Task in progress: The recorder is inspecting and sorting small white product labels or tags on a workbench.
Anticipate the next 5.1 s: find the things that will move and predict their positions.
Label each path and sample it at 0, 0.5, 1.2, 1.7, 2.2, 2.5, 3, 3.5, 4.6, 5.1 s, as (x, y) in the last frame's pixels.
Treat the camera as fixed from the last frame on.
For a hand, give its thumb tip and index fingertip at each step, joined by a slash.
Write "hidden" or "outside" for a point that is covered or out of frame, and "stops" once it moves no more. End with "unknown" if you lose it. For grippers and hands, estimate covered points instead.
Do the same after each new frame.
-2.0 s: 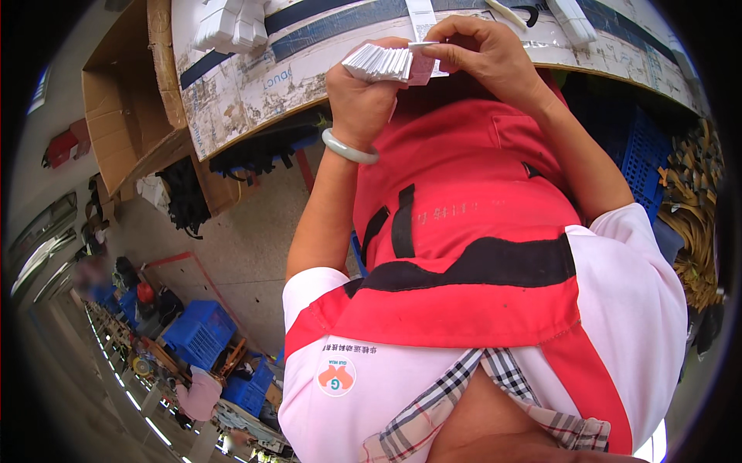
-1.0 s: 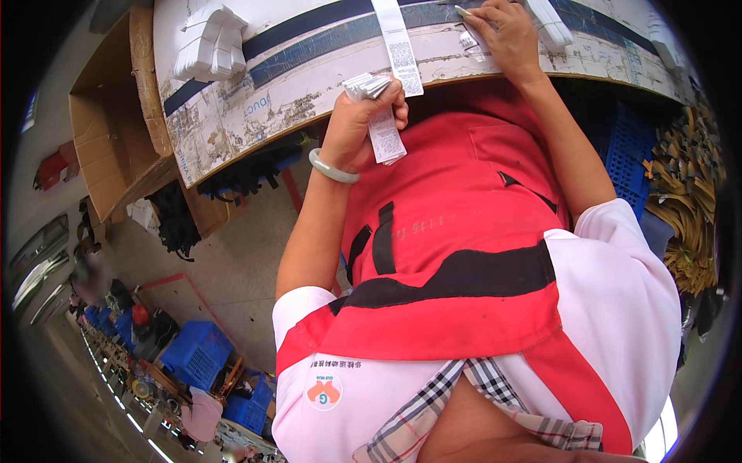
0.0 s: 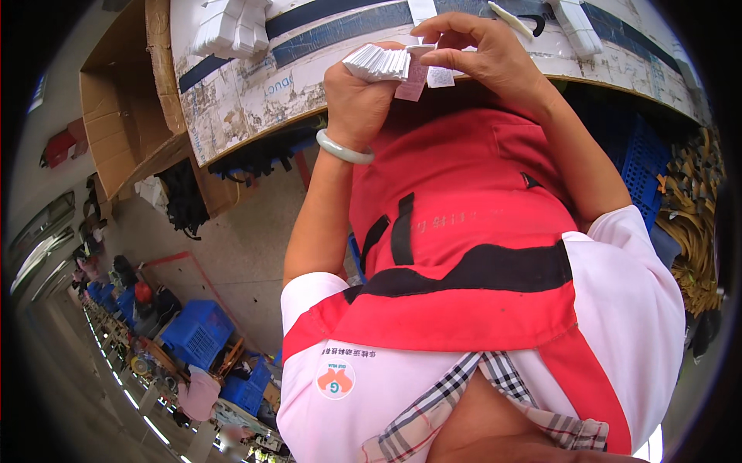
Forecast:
bundle of white labels: (378, 64) (383, 70) (389, 74) (378, 62) (378, 66) (383, 68) (391, 79) (381, 62) (383, 65) (391, 76)
white printed label: hidden hidden (433, 45) (420, 74) (419, 70) (421, 77) (402, 117) hidden hidden hidden
white printed label: hidden hidden hidden hidden hidden hidden hidden (435, 49) (420, 76) (410, 114)
left hand: (403, 72)/(406, 53) (415, 69)/(410, 60) (418, 71)/(421, 63) (402, 70)/(403, 48) (401, 73)/(404, 52) (406, 75)/(408, 56) (408, 70)/(420, 68) (415, 68)/(409, 52) (408, 69)/(410, 55) (417, 72)/(422, 70)
right hand: (428, 52)/(422, 42) (429, 59)/(426, 55) (431, 20)/(434, 16) (426, 42)/(425, 38) (430, 54)/(424, 48) (428, 55)/(423, 46) (417, 58)/(415, 57) (441, 17)/(445, 15) (432, 56)/(430, 48) (420, 52)/(418, 49)

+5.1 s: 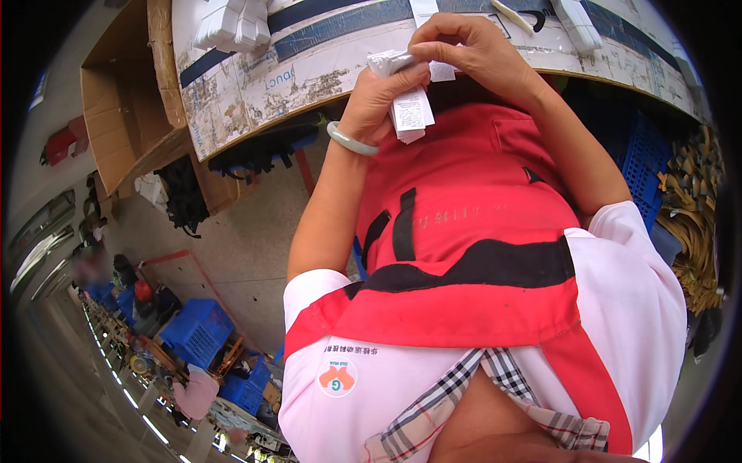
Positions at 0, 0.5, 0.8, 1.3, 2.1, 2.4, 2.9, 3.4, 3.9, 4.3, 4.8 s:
bundle of white labels: (393, 69) (383, 56) (381, 55) (383, 60) (401, 89) (398, 94) (403, 104) (417, 113) (416, 113) (417, 115) (409, 113)
white printed label: hidden (429, 61) (418, 71) (420, 70) (416, 127) hidden hidden hidden hidden hidden hidden
left hand: (419, 65)/(423, 64) (403, 54)/(403, 37) (401, 64)/(403, 41) (405, 66)/(409, 46) (422, 81)/(430, 79) (422, 86)/(425, 72) (426, 101)/(428, 89) (414, 91)/(437, 99) (391, 82)/(434, 97) (399, 88)/(435, 104) (436, 113)/(435, 106)
right hand: (422, 45)/(420, 43) (434, 22)/(442, 18) (431, 44)/(431, 30) (430, 51)/(428, 44) (425, 73)/(420, 69) (418, 116)/(400, 68) (430, 103)/(416, 79) (435, 91)/(432, 84) (433, 94)/(434, 89) (436, 96)/(438, 88) (429, 112)/(407, 89)

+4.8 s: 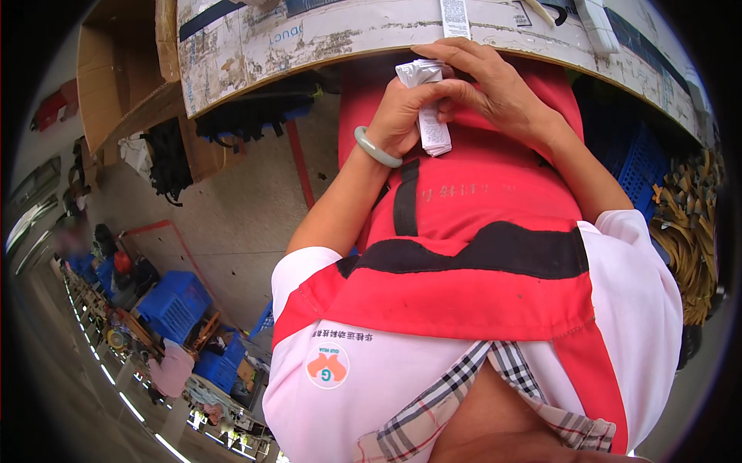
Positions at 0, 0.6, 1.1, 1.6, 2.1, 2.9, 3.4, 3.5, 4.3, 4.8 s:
bundle of white labels: (422, 80) (426, 83) (422, 89) (425, 91) (422, 92) (439, 89) (395, 43) (407, 42) (402, 15) (395, 24)
white printed label: hidden hidden hidden hidden hidden (448, 10) (448, 10) (448, 10) (432, 34) (437, 34)
left hand: (450, 84)/(448, 77) (457, 96)/(454, 83) (446, 92)/(450, 86) (451, 95)/(450, 91) (443, 89)/(447, 87) (468, 102)/(464, 100) (428, 48)/(427, 41) (428, 48)/(427, 38) (433, 19)/(430, 0) (432, 26)/(426, 13)
right hand: (444, 80)/(424, 54) (450, 77)/(435, 63) (444, 83)/(432, 69) (446, 89)/(437, 76) (448, 88)/(448, 78) (455, 83)/(449, 67) (537, 8)/(540, 7) (536, 6)/(540, 3) (456, 4)/outside (456, 17)/(452, 15)

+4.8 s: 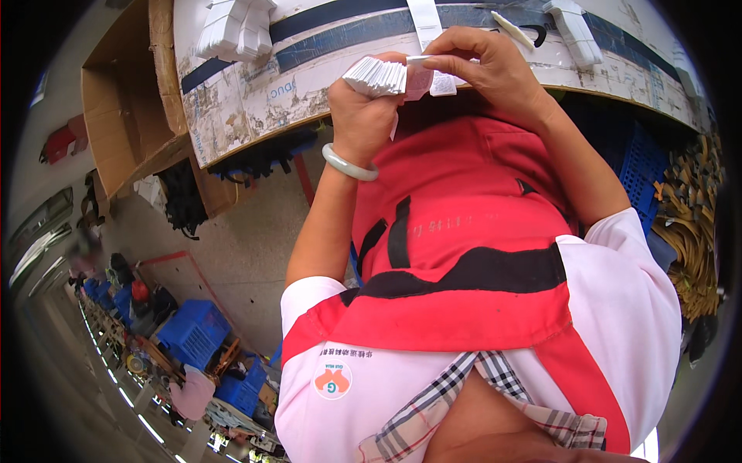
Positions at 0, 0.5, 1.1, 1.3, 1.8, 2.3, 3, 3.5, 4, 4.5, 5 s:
bundle of white labels: (377, 78) (381, 83) (391, 87) (390, 82) (377, 75) (384, 78) (389, 81) (381, 70) (378, 76) (391, 90) (389, 75)
white printed label: (419, 79) (424, 96) (411, 130) hidden hidden hidden hidden hidden hidden hidden hidden
white printed label: hidden hidden (425, 24) (435, 50) (415, 86) (425, 93) hidden hidden hidden hidden hidden
white printed label: hidden hidden hidden hidden hidden hidden (435, 53) (417, 78) (419, 84) (420, 113) hidden
left hand: (411, 75)/(405, 62) (419, 82)/(413, 70) (423, 87)/(425, 82) (424, 86)/(422, 77) (401, 81)/(406, 62) (414, 81)/(410, 69) (421, 84)/(419, 79) (406, 79)/(407, 56) (409, 78)/(408, 64) (411, 76)/(420, 76) (419, 84)/(414, 70)
right hand: (433, 63)/(430, 59) (433, 72)/(431, 67) (427, 53)/(423, 50) (434, 27)/(435, 22) (431, 64)/(427, 59) (429, 71)/(428, 67) (432, 25)/(437, 21) (434, 53)/(430, 44) (432, 68)/(427, 58) (422, 81)/(422, 82) (436, 29)/(442, 24)

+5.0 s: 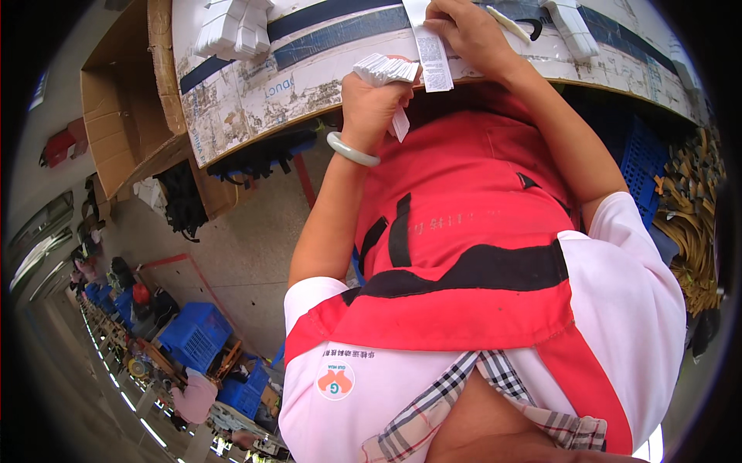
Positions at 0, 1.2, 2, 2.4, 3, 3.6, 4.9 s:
bundle of white labels: (386, 71) (365, 75) (382, 107) (360, 114) (360, 103) (370, 102) (386, 113)
white printed label: (430, 50) (420, 105) hidden hidden hidden hidden hidden
white printed label: hidden (399, 49) (411, 79) (421, 97) (421, 117) (419, 114) hidden
left hand: (416, 78)/(411, 64) (398, 75)/(400, 69) (402, 112)/(402, 99) (394, 113)/(392, 91) (400, 101)/(396, 83) (395, 105)/(399, 84) (410, 104)/(415, 94)
right hand: (432, 24)/(437, 19) (423, 85)/(425, 89) (414, 74)/(407, 59) (419, 93)/(396, 66) (422, 91)/(412, 82) (420, 87)/(414, 83) (410, 126)/(391, 87)

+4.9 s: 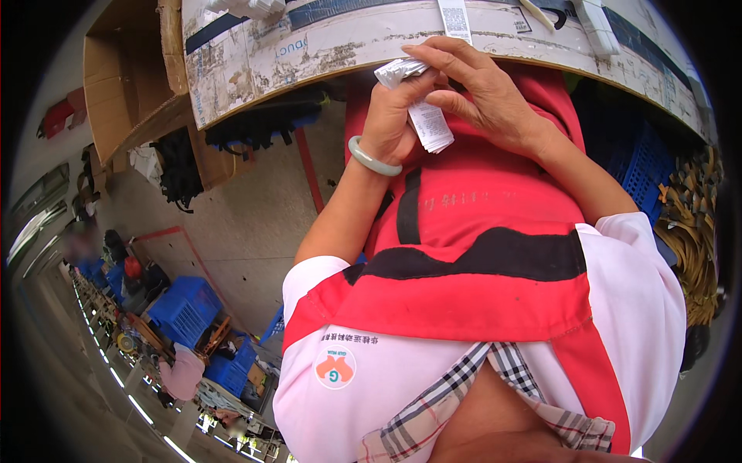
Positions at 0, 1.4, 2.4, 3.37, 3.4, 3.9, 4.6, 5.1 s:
bundle of white labels: (405, 78) (397, 41) (392, 40) (392, 40) (392, 41) (406, 55) (398, 30) (397, 34)
white printed label: (454, 19) (452, 20) (434, 54) (438, 67) (437, 68) (420, 97) hidden hidden
white printed label: hidden hidden hidden hidden hidden outside (453, 35) (454, 56)
left hand: (430, 72)/(436, 64) (432, 49)/(424, 27) (418, 49)/(421, 28) (423, 45)/(425, 35) (423, 47)/(424, 36) (431, 52)/(440, 52) (421, 24)/(420, 1) (426, 43)/(431, 25)
right hand: (430, 93)/(414, 51) (458, 3)/outside (451, 31)/(445, 23) (444, 34)/(440, 32) (444, 33)/(440, 33) (436, 44)/(431, 42) (458, 8)/(465, 6) (452, 28)/(446, 21)

